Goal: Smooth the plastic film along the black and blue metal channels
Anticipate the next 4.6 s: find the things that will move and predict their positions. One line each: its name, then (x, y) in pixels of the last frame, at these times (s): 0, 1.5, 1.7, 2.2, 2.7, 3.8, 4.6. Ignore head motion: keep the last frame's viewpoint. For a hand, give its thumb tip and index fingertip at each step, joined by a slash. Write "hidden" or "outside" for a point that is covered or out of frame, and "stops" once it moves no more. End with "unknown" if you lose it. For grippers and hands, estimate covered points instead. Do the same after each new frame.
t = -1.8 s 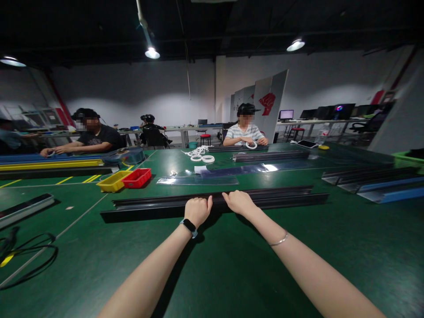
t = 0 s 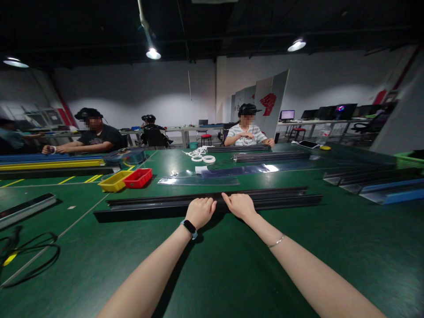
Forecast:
left hand: (216, 204)/(211, 207) (215, 204)/(210, 207) (216, 204)/(211, 207) (215, 204)/(211, 207) (216, 204)/(211, 207) (217, 204)/(214, 204) (216, 202)/(215, 197)
right hand: (224, 196)/(232, 203) (225, 195)/(233, 204) (225, 196)/(233, 201) (225, 196)/(232, 202) (224, 196)/(232, 203) (223, 196)/(230, 203) (219, 199)/(222, 202)

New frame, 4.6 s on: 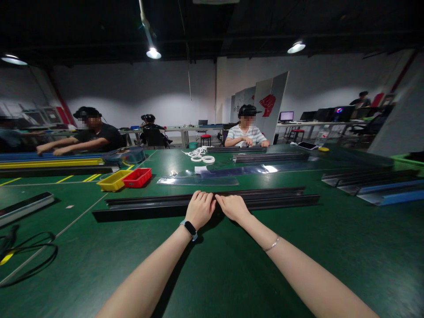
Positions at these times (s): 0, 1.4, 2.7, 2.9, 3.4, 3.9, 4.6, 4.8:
left hand: (215, 202)/(215, 197) (216, 201)/(208, 205) stops
right hand: (218, 199)/(222, 202) (223, 194)/(229, 194) (220, 196)/(220, 195) (219, 197)/(221, 197) (220, 197)/(222, 195) (218, 196)/(223, 201) (219, 195)/(223, 199) (220, 193)/(226, 199)

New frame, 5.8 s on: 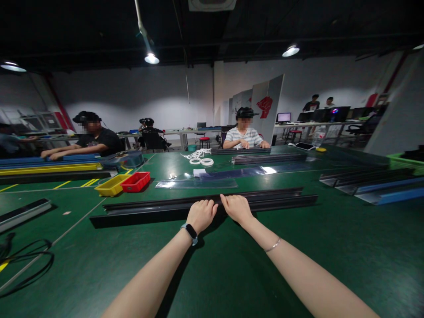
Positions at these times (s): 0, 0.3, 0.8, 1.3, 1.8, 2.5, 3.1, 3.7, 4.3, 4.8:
long black metal channel: (206, 206) (202, 208) (202, 207) (202, 207) (199, 209) (199, 209) (199, 209) (196, 209) stops

